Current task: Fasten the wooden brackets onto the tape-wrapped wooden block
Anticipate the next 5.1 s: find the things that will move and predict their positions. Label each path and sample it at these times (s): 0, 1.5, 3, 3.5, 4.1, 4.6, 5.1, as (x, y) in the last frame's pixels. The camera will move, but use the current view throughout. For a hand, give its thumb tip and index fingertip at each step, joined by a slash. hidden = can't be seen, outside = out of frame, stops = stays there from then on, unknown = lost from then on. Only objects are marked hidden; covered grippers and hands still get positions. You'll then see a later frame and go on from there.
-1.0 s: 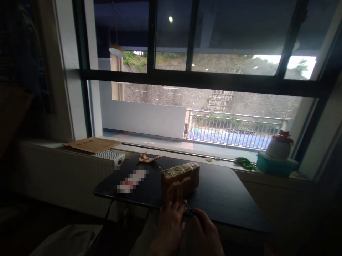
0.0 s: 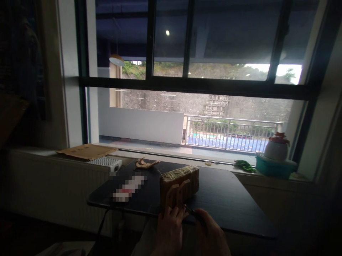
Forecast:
left hand: (177, 224)/(186, 207) (180, 224)/(186, 213) (175, 199)/(168, 183) stops

